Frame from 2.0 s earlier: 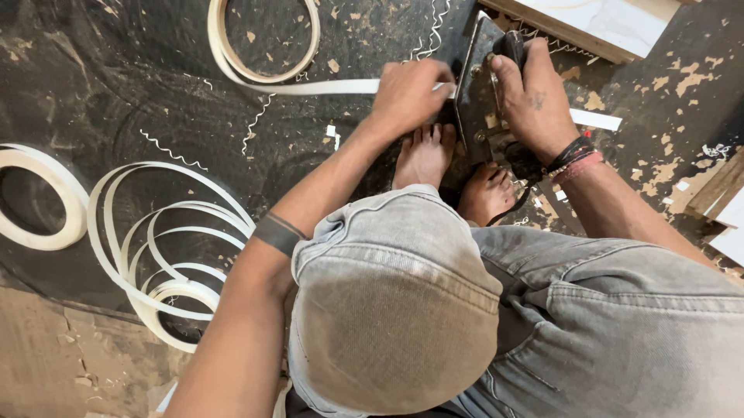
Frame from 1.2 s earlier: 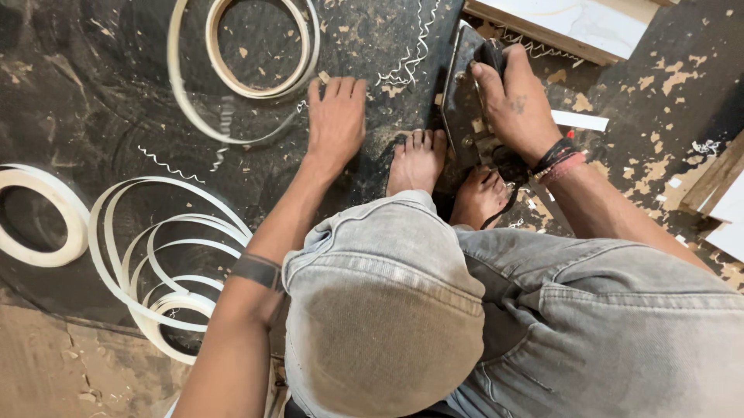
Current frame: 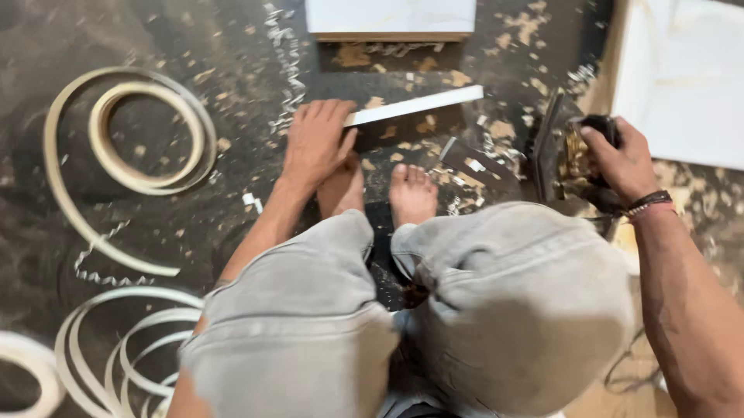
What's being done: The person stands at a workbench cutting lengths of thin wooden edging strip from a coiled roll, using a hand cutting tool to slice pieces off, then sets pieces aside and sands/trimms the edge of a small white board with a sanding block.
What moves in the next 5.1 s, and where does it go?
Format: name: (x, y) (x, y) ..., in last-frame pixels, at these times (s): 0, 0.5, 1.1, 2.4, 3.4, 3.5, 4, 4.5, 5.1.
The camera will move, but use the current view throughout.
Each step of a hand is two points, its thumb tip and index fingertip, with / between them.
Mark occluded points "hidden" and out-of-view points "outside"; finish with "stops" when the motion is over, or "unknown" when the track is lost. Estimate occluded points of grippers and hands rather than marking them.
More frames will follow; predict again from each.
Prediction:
black clothes iron: (570, 157) (651, 233) (639, 202) stops
small white laminated board: (407, 109) (419, 104) (403, 107) (405, 110) (407, 114) (409, 113) (421, 112) stops
left hand: (352, 131)/(347, 107) (357, 125)/(355, 106) (357, 116)/(362, 100) (425, 93)/(439, 51) (360, 115)/(360, 109) (361, 115)/(363, 107) stops
right hand: (578, 125)/(577, 123) (675, 206)/(694, 200) (426, 111)/(432, 99) (447, 66)/(461, 86) (439, 64)/(453, 87) (466, 45)/(459, 76) (501, 102)/(492, 104) (489, 108)/(499, 109) (368, 91)/(379, 82)

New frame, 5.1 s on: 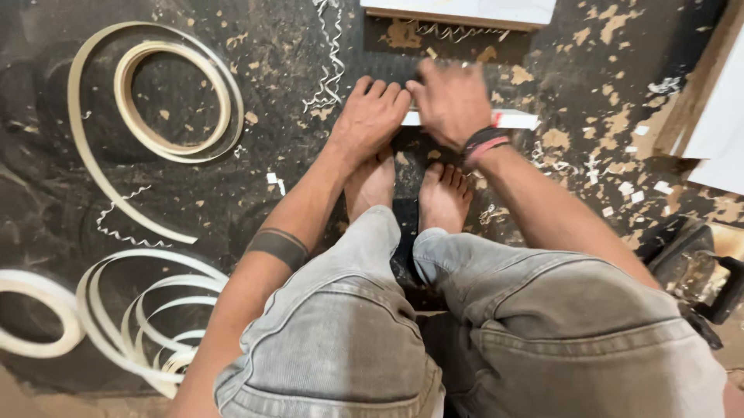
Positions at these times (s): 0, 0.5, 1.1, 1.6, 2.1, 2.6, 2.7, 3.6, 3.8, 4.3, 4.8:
black clothes iron: (695, 269) (695, 269) (695, 269) (695, 269) (695, 269) (695, 269) (695, 269) (695, 269) (695, 269) (695, 269) (684, 287)
small white laminated board: (465, 118) (455, 122) (478, 142) (391, 137) (396, 136) (402, 135) (413, 131) (429, 143) (496, 103) outside (740, 144)
flat dark metal blade: (505, 169) (505, 169) (503, 169) (502, 168) (483, 139) (480, 135) (461, 127) hidden hidden hidden (514, 171)
left hand: (397, 111)/(401, 99) (394, 120)/(403, 100) (448, 153)/(451, 83) (346, 123)/(326, 95) (346, 129)/(322, 91) (365, 126)/(341, 79) (381, 127)/(359, 74) (397, 140)/(389, 87) (394, 132)/(373, 65) (391, 166)/(396, 135) (388, 174)/(393, 151)
right hand: (406, 87)/(419, 77) (554, 78)/(568, 69) (479, 144)/(505, 91) (502, 176)/(520, 158) (486, 130)/(486, 116) (473, 121)/(469, 117) (454, 108)/(445, 107) (443, 180)/(469, 122) (483, 167)/(542, 118) (684, 109)/outside (695, 262)/(704, 268)

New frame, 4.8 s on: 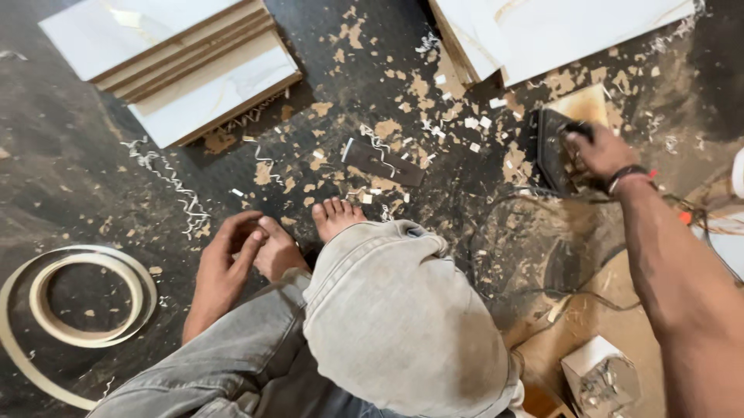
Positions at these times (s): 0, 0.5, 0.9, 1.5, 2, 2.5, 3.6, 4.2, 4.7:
black clothes iron: (567, 153) (463, 196) (463, 196) (463, 196) (507, 188) hidden hidden (453, 147) (453, 147)
coiled roll of edging strip: (86, 297) (86, 297) (86, 297) (86, 297) (86, 297) (86, 297) (96, 287) (38, 309) (45, 309)
small white laminated board: (215, 91) (215, 91) (215, 91) (215, 91) (215, 91) (215, 91) (202, 89) (263, 163) (373, 65)
scorched square board: (579, 114) (579, 114) (580, 138) (511, 147) (493, 129) stops
left hand: (259, 235)/(256, 215) (248, 246)/(247, 230) (226, 270)/(229, 256) (240, 265)/(239, 250) (247, 256)/(248, 241) (258, 226)/(255, 216) (147, 384)/(146, 376) (220, 232)/(202, 210) (247, 266)/(230, 240)
right hand: (565, 129)/(582, 127) (457, 176)/(465, 169) (599, 103)/(629, 103) (509, 145)/(514, 138) (522, 165)/(528, 164) (462, 101)/(468, 85) (288, 68)/(264, 64) (329, 139)/(310, 130) (441, 59)/(437, 58)

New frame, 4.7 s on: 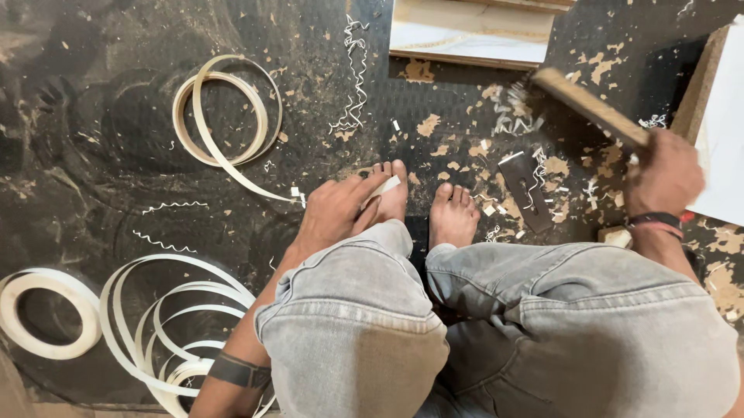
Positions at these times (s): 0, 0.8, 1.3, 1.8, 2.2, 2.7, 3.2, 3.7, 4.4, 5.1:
black clothes iron: (659, 246) (659, 246) (659, 246) (659, 246) (659, 246) (659, 246) (659, 246) (659, 246) (659, 246) (571, 162)
small white laminated board: (595, 111) (575, 166) (494, 145) outside (441, 118) (452, 123) (445, 125) (457, 124) stops
left hand: (378, 201)/(385, 171) (390, 210)/(399, 180) (390, 210)/(402, 183) (383, 204)/(389, 170) (394, 189)/(402, 162) (445, 133)/(452, 114) (389, 137)/(391, 113) (452, 131)/(461, 117) (456, 132)/(458, 124) (458, 129)/(460, 120)
right hand: (650, 149)/(649, 145) (664, 182)/(670, 158) (563, 140)/(559, 122) outside (504, 128)/(497, 113) (456, 138)/(462, 113) (510, 128)/(513, 113) (509, 128)/(513, 113) (718, 223)/(725, 224) (615, 137)/(597, 138)

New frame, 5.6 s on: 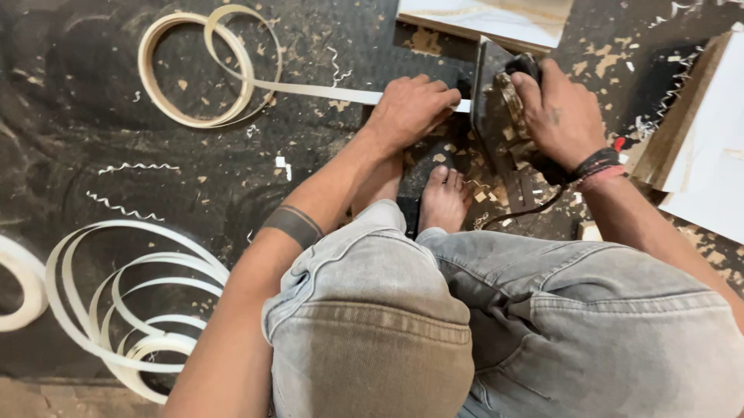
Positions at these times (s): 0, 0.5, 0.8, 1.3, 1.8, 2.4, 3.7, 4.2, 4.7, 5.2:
black clothes iron: (509, 110) (526, 118) (518, 120) (420, 103) (411, 106) (411, 102) (548, 120) (640, 261) (673, 252) (673, 252)
small white laminated board: (456, 107) (436, 104) (431, 105) (520, 104) (523, 106) (524, 104) (459, 103) (477, 112) (478, 103) (456, 120)
left hand: (450, 111)/(450, 103) (409, 111)/(406, 99) (409, 107)/(407, 92) (378, 91)/(369, 83) (382, 87)/(375, 82) (299, 113)/(292, 102) (398, 109)/(402, 84) (396, 115)/(401, 91) (406, 106)/(407, 89) (415, 130)/(417, 109)
right hand: (518, 74)/(538, 83) (547, 72)/(562, 73) (537, 78)/(558, 80) (422, 62)/(443, 58) (414, 57)/(441, 58) (407, 53)/(435, 50) (560, 83)/(561, 85) (653, 241)/(645, 243) (524, 156)/(546, 124) (477, 135)/(485, 121)

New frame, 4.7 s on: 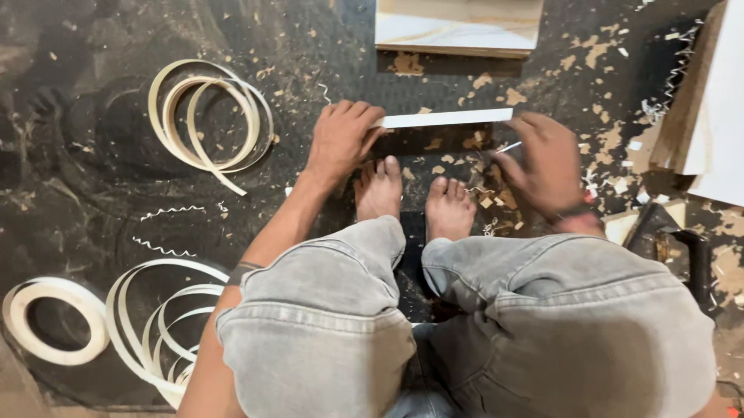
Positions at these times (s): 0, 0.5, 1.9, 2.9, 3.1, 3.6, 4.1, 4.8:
small white laminated board: (439, 120) (429, 135) (436, 136) (447, 137) (449, 137) (451, 138) (451, 137) (469, 126)
flat dark metal blade: (511, 163) (511, 163) (511, 163) (511, 163) (511, 163) (511, 163) (520, 187) hidden
left hand: (382, 130)/(381, 115) (395, 149)/(394, 131) (401, 128)/(410, 104) (389, 140)/(391, 131) (389, 138)/(391, 131) (391, 140)/(393, 129) (392, 139)/(394, 128) (446, 149)/(437, 78)
right hand: (499, 159)/(513, 127) (451, 146)/(458, 132) (473, 111)/(482, 124) (522, 81)/(506, 104) (539, 117)/(531, 124) (519, 138)/(528, 141) (513, 151)/(510, 151) (466, 152)/(469, 125)

